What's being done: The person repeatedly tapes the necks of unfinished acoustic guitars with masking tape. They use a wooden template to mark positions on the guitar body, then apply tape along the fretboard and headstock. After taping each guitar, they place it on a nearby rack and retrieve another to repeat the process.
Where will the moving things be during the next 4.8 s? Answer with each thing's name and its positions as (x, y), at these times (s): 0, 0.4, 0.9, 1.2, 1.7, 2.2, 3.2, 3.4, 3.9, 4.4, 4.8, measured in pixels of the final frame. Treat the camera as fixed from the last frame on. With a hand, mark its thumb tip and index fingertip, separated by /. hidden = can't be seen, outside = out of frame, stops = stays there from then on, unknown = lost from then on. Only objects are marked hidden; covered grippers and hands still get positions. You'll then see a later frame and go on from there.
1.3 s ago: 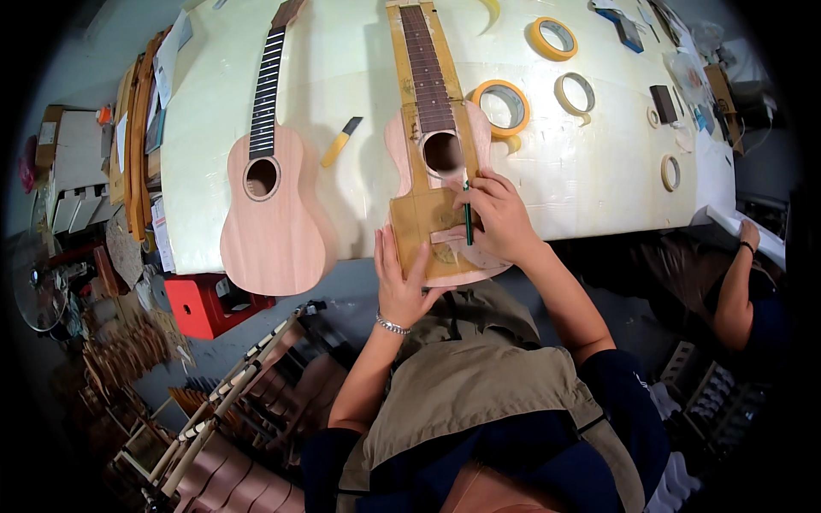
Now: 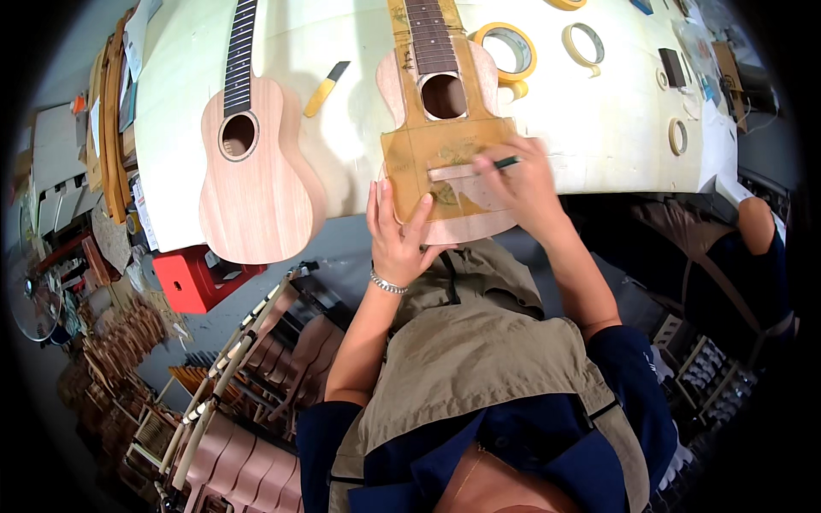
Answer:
yellow-brown guitar marking template: (446, 136) (449, 136) (534, 236) (603, 377) (605, 418) (598, 427) (228, 152) (217, 152) (222, 170) stops
green pen: (498, 165) (533, 142) (624, 202) (642, 247) (639, 261) (636, 266) (317, 140) (282, 146) (259, 179) (234, 222) (231, 199)
left hand: (456, 240)/(427, 193) (452, 238)/(418, 190) (325, 79)/(232, 41) unknown
right hand: (479, 167)/(483, 164) (504, 129)/(517, 135) (580, 185)/(603, 200) (599, 231)/(619, 242) (597, 245)/(618, 254) (594, 250)/(615, 259) (320, 129)/(338, 132) (293, 152)/(293, 133) (281, 185)/(269, 154) (256, 209)/(255, 204) (251, 198)/(256, 192)

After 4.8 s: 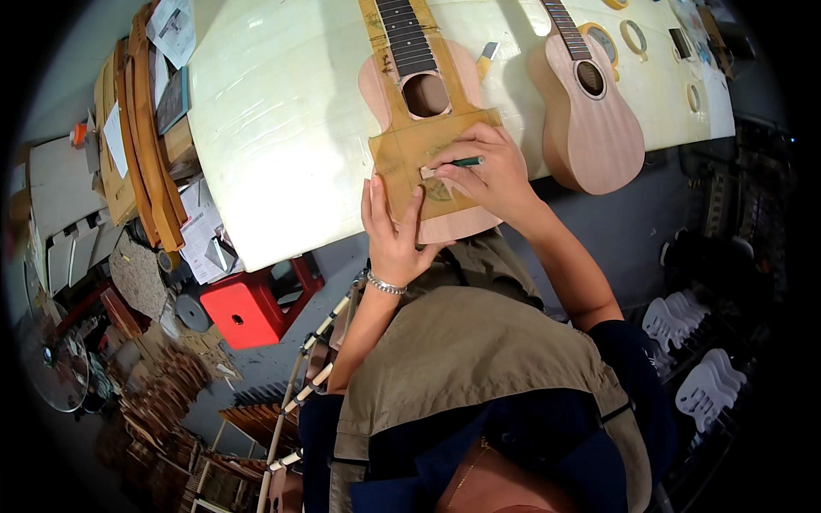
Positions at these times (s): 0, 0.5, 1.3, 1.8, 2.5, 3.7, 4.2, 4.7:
yellow-brown guitar marking template: (431, 131) (545, 109) (664, 104) stops
green pen: (459, 163) (612, 126) (671, 87) (662, 84) stops
beige masking tape roll: (634, 37) (634, 37) (634, 37) (621, 29) (671, 112) (666, 113) stops
black smartphone: hidden hidden hidden hidden hidden (584, 103) (601, 100) (604, 102)
left hand: (452, 235)/(419, 186) (415, 243)/(360, 211) (480, 274)/(472, 270) (500, 203)/(493, 191) (537, 159)/(529, 144) (605, 153)/(572, 91) (622, 140)/(587, 83) (626, 144)/(574, 77)
right hand: (444, 169)/(445, 164) (571, 110)/(589, 130) (656, 98)/(654, 89) (594, 33)/(594, 34) (646, 96)/(635, 94) (662, 108)/(654, 105) stops

